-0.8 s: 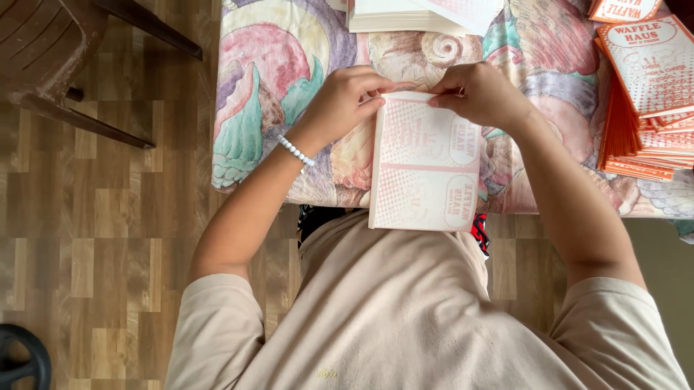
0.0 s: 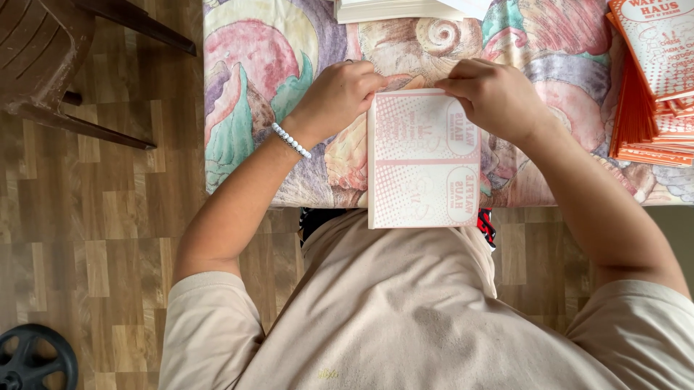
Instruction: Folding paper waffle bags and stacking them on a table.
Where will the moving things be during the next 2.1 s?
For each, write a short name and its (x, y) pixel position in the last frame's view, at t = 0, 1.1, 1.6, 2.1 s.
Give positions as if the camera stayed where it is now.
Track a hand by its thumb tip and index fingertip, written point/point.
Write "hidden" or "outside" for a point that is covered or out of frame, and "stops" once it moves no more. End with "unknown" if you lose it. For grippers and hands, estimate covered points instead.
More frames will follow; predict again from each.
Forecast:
left hand: (370, 89)/(390, 83) (377, 91)/(394, 89) (372, 92)/(392, 89) (386, 98)/(375, 105)
right hand: (459, 85)/(438, 87) (459, 95)/(458, 107) (449, 103)/(414, 94) (467, 99)/(465, 94)

